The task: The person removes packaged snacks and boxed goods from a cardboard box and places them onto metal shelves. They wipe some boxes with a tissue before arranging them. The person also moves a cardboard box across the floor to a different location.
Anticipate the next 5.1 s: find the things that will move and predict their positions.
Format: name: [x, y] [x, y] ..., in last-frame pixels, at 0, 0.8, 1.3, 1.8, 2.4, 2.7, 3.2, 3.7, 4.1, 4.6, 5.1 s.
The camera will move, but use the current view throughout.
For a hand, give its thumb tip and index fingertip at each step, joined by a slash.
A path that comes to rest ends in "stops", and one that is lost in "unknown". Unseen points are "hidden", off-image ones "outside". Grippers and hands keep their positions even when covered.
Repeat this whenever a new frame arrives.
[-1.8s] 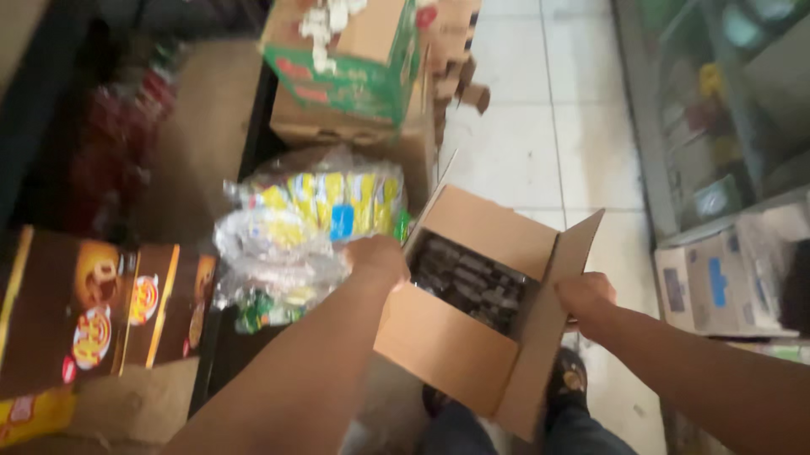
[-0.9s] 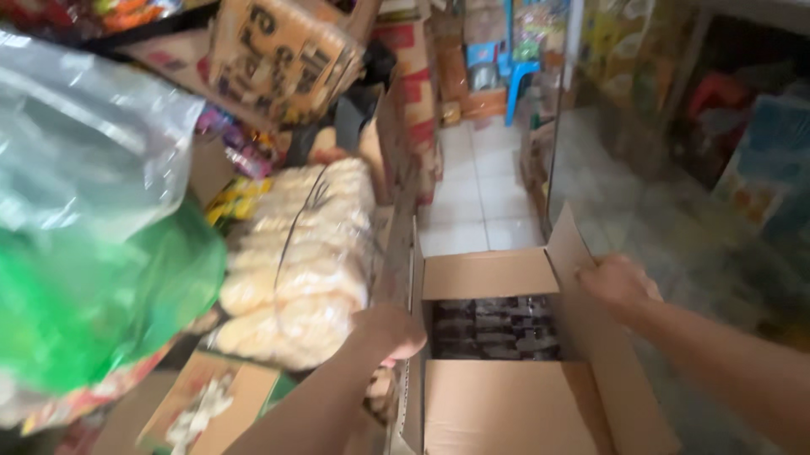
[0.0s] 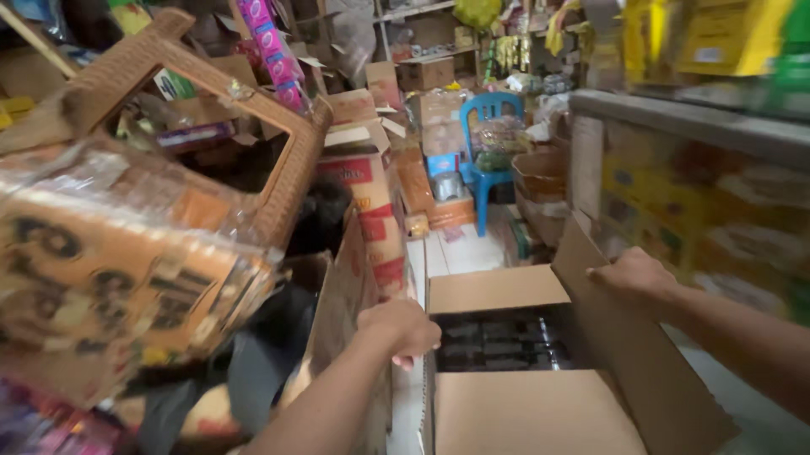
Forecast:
open cardboard box of dark packets: [506, 351] [470, 221] [477, 175] [480, 154] [451, 147] [437, 143] [412, 154] [407, 162] [406, 153] [409, 141] [408, 145]
left hand: [427, 341]/[420, 354] [427, 192]/[413, 201] [440, 145]/[430, 156] [448, 130]/[440, 138] [423, 124]/[419, 130] [411, 121]/[406, 125] [391, 133]/[386, 138] [387, 143]/[381, 147] [388, 131]/[384, 134] [409, 117]/[408, 118] [437, 110]/[440, 123]
right hand: [591, 275]/[604, 281] [518, 172]/[525, 177] [515, 130]/[521, 132] [509, 117]/[514, 120] [480, 114]/[486, 118] [462, 113]/[468, 116] [429, 125]/[433, 129] [416, 132]/[422, 135] [415, 129]/[416, 131] [433, 126]/[432, 127] [438, 110]/[432, 118]

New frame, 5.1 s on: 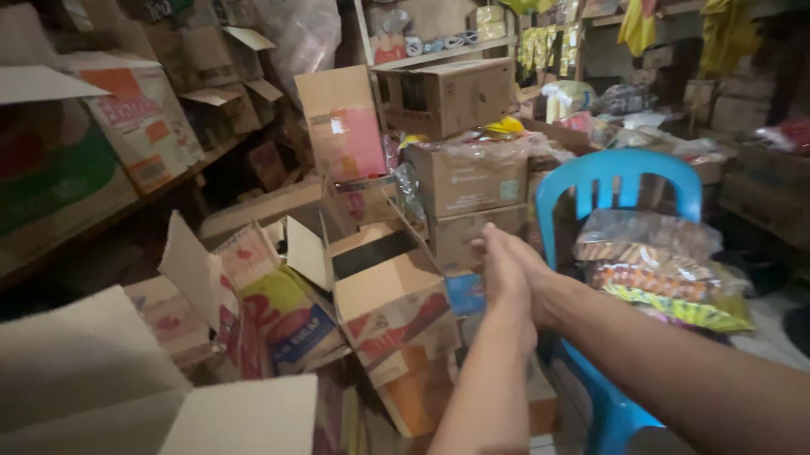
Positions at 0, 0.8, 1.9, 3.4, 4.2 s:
left hand: [487, 234]/[488, 255] [515, 398]/[552, 390] unknown
right hand: [486, 229]/[465, 249] outside unknown

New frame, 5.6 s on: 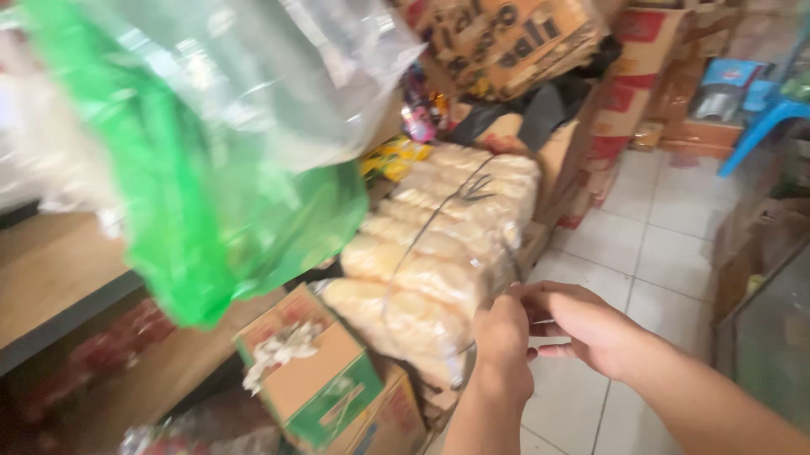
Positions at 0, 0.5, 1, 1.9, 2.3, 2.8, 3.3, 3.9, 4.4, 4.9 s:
left hand: [513, 290]/[516, 290] [382, 368]/[394, 368] [369, 425]/[384, 415] outside outside outside unknown
right hand: [522, 293]/[506, 299] [397, 383]/[392, 392] [385, 432]/[377, 444] outside outside outside outside outside unknown

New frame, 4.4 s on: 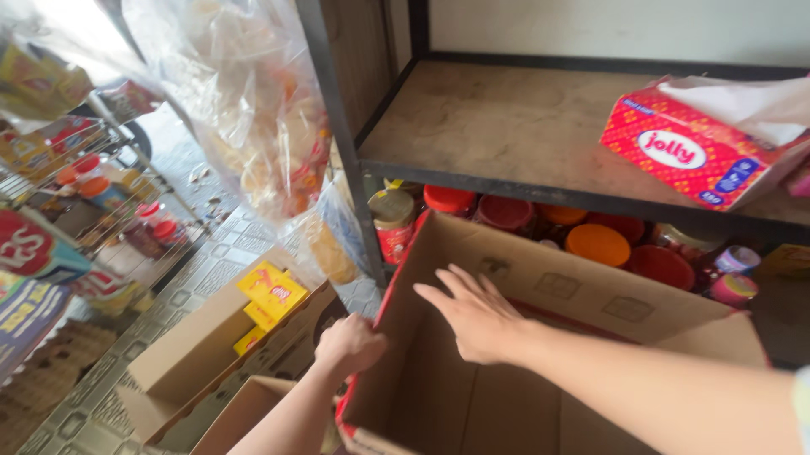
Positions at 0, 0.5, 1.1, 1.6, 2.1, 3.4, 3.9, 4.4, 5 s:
empty cardboard box with red edges: [544, 367] [615, 388] [750, 410] hidden hidden hidden hidden hidden hidden
left hand: [378, 342]/[373, 339] [481, 381]/[471, 383] outside outside/[521, 444] [570, 442]/[532, 426] outside outside outside outside
right hand: [462, 327]/[417, 283] [498, 360]/[481, 361] outside outside outside outside outside outside outside

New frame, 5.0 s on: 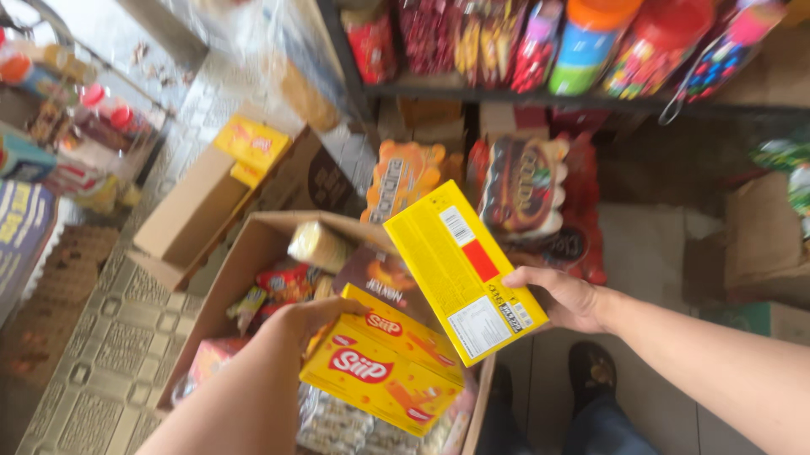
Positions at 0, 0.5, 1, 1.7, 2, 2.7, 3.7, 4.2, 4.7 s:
yellow and green Siip box: [464, 272] [653, 183] outside outside outside outside stops
yellow Siip box: [382, 360] [454, 183] [753, 133] [807, 146] outside outside outside outside outside
left hand: [366, 313]/[367, 329] [461, 148]/[421, 153] [746, 152]/[678, 75] [780, 194]/[718, 101] [809, 188]/[763, 90] outside outside outside outside
right hand: [511, 277]/[490, 272] [747, 178]/[665, 213] outside outside outside outside outside outside outside

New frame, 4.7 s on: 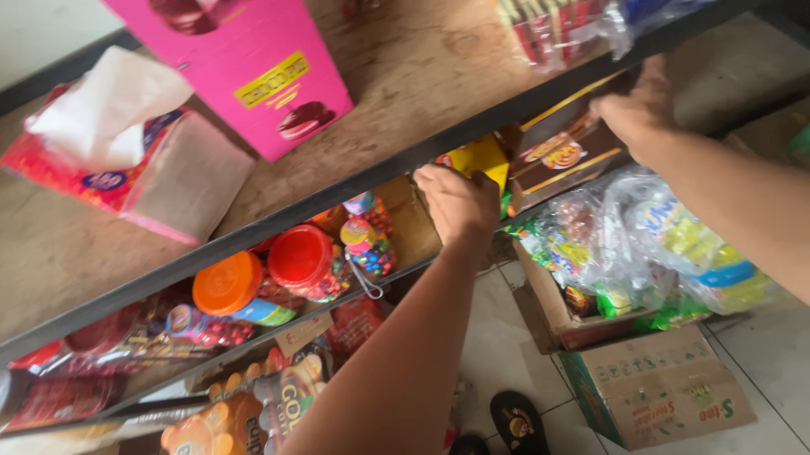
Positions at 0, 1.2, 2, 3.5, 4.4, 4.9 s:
brown Ahh snack box: [567, 124] [669, 192] [669, 175] [568, 161] stops
second brown Ahh snack box: [566, 157] [539, 162] [523, 176] hidden hidden hidden
small yellow snack box: hidden hidden [507, 116] [574, 122] [530, 133] [541, 127]
left hand: [474, 173]/[436, 164] [562, 209]/[579, 185] [510, 113]/[488, 107] [548, 166]/[563, 114] [463, 202]/[421, 178] [485, 197]/[431, 172]
right hand: [595, 107]/[625, 53] [715, 139]/[698, 157] [740, 133]/[715, 147] [607, 154]/[597, 141] [530, 111]/[550, 87] [531, 152]/[530, 149]

